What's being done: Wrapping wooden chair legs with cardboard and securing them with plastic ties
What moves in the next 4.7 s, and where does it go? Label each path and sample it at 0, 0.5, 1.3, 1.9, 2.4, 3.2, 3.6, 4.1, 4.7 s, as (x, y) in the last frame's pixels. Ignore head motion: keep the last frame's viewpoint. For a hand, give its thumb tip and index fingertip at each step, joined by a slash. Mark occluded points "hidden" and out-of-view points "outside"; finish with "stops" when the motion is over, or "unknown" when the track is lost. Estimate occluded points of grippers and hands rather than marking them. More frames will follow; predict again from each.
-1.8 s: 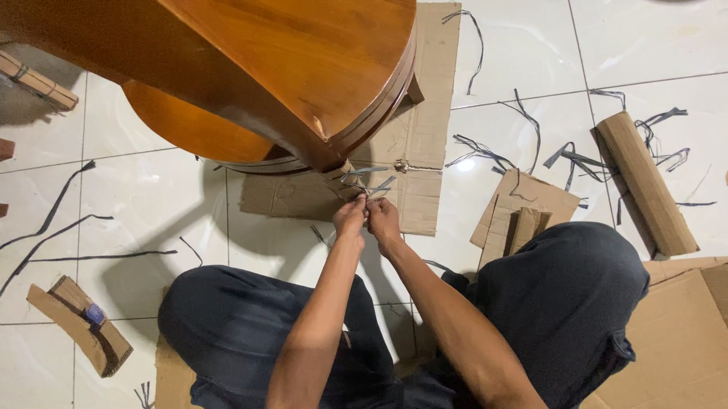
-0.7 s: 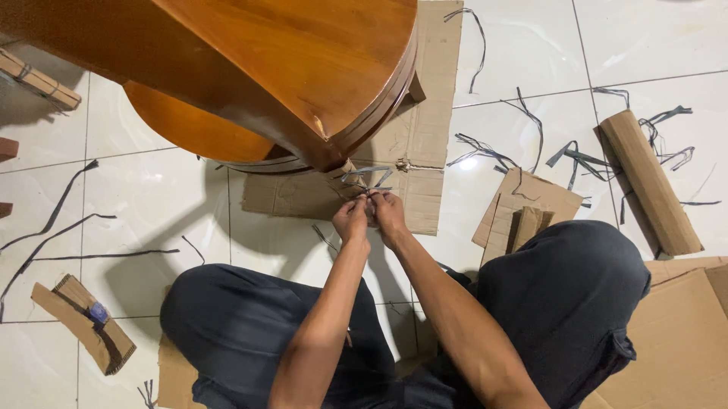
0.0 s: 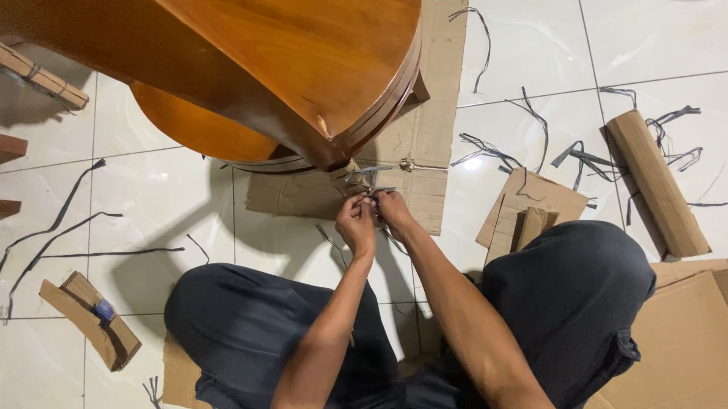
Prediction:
gray plastic tie: (395, 243) (395, 243) (395, 243) (395, 243) (395, 243) (395, 243) (395, 243) (395, 243) (415, 254)
left hand: (369, 201)/(367, 197) (370, 201)/(368, 201) (365, 199)/(365, 195) (368, 200)/(366, 198) (365, 200)/(366, 199) (350, 200)/(348, 202) (344, 243)/(343, 242) (349, 246)/(339, 243) (355, 248)/(341, 244)
right hand: (374, 193)/(371, 199) (374, 194)/(371, 200) (375, 195)/(374, 195) (373, 196)/(370, 201) (374, 191)/(370, 196) (404, 197)/(401, 201) (404, 211)/(399, 213) (416, 232)/(413, 229) (395, 272)/(400, 253)

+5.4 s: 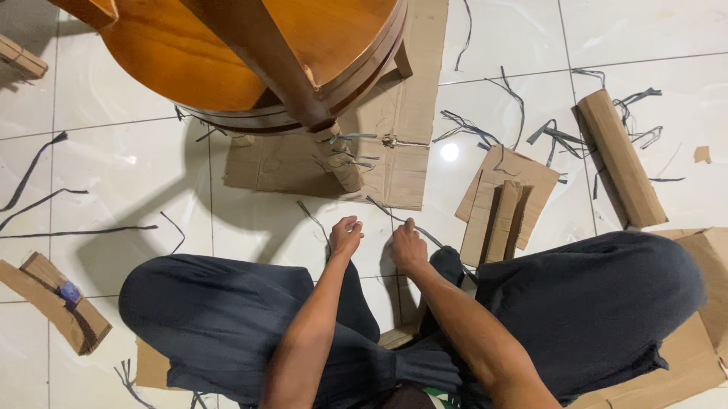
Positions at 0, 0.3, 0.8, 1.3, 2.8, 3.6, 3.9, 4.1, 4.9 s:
gray plastic tie: (414, 227) (415, 227) (417, 227) (372, 217) (376, 182) (360, 167) (359, 163) (356, 188) (351, 199)
left hand: (360, 225)/(356, 218) (363, 224)/(359, 218) (367, 226)/(363, 220) (372, 217)/(370, 214) (313, 202)/(313, 202) (337, 153)/(339, 161) (329, 170)/(332, 179) (330, 181)/(328, 185) (345, 194)/(346, 195)
right hand: (394, 246)/(404, 234) (391, 239)/(402, 225) (409, 243)/(421, 239) (375, 233)/(374, 223) (417, 178)/(418, 180) (366, 161)/(357, 160) (367, 166)/(366, 165) (376, 180)/(373, 184) (357, 199)/(358, 202)

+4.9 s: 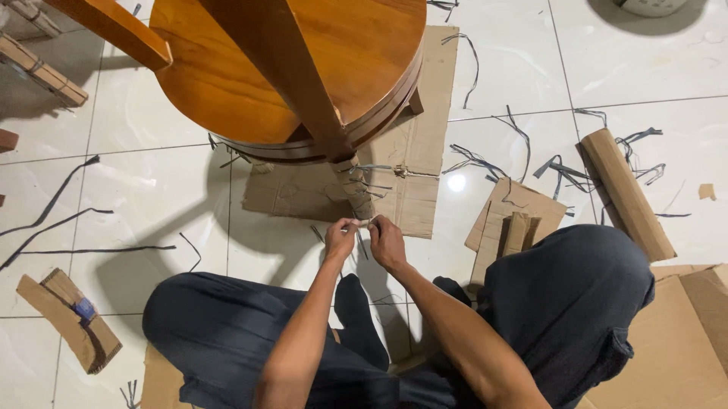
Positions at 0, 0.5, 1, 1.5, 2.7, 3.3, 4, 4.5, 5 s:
gray plastic tie: (363, 225) (363, 224) (369, 224) (372, 230) (376, 223) (377, 218) (376, 216) (372, 229) (369, 227)
left hand: (356, 220)/(357, 221) (361, 214)/(361, 213) (363, 211)/(363, 212) (370, 225)/(369, 223) (367, 215)/(369, 224) (371, 225)/(371, 225) (367, 223)/(365, 228) stops
right hand: (370, 226)/(371, 229) (361, 234)/(363, 239) (365, 229)/(380, 222) (375, 230)/(377, 241) (389, 220)/(386, 229) (386, 211)/(382, 218) (387, 205)/(381, 214) (390, 213)/(385, 221) (394, 211)/(389, 217)

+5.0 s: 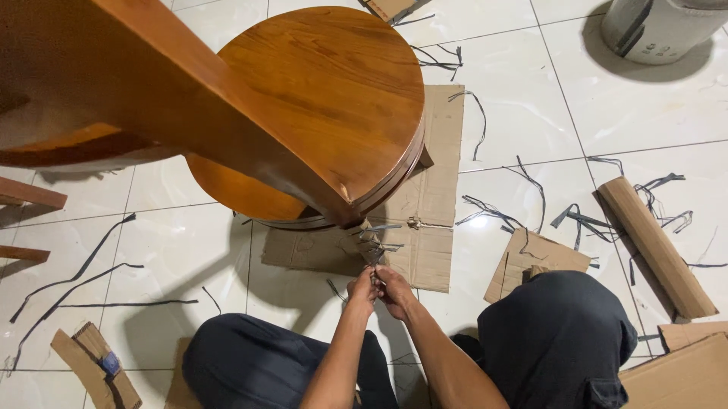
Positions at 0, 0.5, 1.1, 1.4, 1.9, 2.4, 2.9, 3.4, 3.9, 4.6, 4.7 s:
gray plastic tie: (375, 273) (377, 262) (380, 260) (383, 253) (380, 241) (384, 253) (376, 261) (376, 261) (377, 263) stops
left hand: (372, 267)/(373, 275) (375, 265)/(374, 269) (354, 265)/(356, 263) (351, 269)/(357, 267) (370, 269)/(371, 268) (376, 256)/(373, 260) (374, 265)/(372, 272) (375, 262)/(369, 266) (377, 259)/(371, 263) stops
right hand: (399, 258)/(394, 263) (394, 254)/(389, 257) (406, 246)/(399, 248) (404, 236)/(400, 240) (398, 228)/(396, 232) (423, 237)/(426, 238) (379, 266)/(384, 265) stops

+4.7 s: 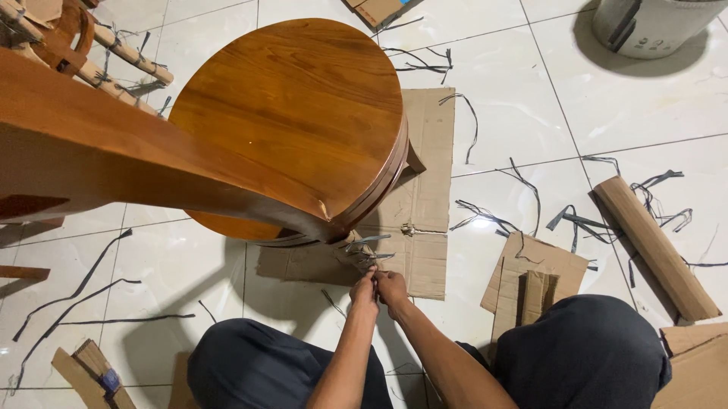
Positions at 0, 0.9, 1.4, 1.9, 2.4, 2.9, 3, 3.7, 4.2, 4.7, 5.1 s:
gray plastic tie: (374, 272) (373, 272) (372, 272) (372, 269) (368, 268) (371, 263) (373, 266) (385, 272) (379, 311) stops
large flat cardboard sheet: (399, 215) (399, 215) (399, 215) (399, 215) (399, 215) (399, 215) (399, 215) (399, 215) (399, 215) (398, 225) (387, 232)
left hand: (375, 264)/(374, 271) (371, 263)/(371, 275) (371, 265)/(371, 272) (370, 266)/(367, 271) (369, 271)/(362, 271) (373, 268)/(369, 268) (373, 270)/(369, 271) (360, 277)/(358, 281) (215, 245)/(208, 233) (271, 224)/(212, 221) (250, 213)/(195, 203)
right hand: (381, 270)/(378, 272) (379, 270)/(375, 272) (379, 273)/(374, 276) (378, 273)/(373, 275) (379, 272)/(374, 275) (380, 267)/(374, 270) (380, 265)/(375, 268) (425, 255)/(426, 263) (419, 153)/(416, 142) (415, 126)/(416, 137) (389, 132)/(392, 151)

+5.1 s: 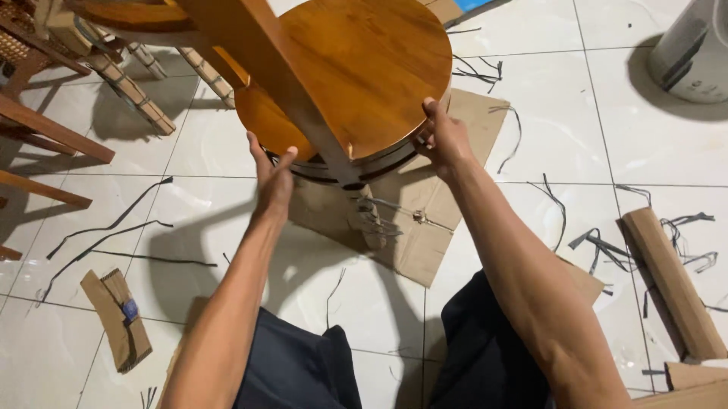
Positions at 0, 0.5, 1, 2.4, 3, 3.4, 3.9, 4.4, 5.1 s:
wooden chair with round seat: (344, 80) (332, 79) (328, 83) (334, 74) stops
large flat cardboard sheet: (404, 202) (389, 194) (379, 196) stops
left hand: (291, 149)/(246, 132) (245, 128)/(233, 109) (253, 136)/(252, 125) (287, 133)/(246, 138) (282, 142)/(254, 133) (285, 148)/(259, 139) (281, 131)/(262, 138) (287, 138)/(261, 141) (287, 134)/(260, 149)
right hand: (425, 98)/(424, 119) (366, 143)/(385, 156) (456, 90)/(466, 93) (437, 131)/(437, 106) (436, 137)/(442, 112) (432, 127)/(441, 110) (442, 117)/(446, 109) (442, 116)/(435, 112) (442, 109)/(434, 115)

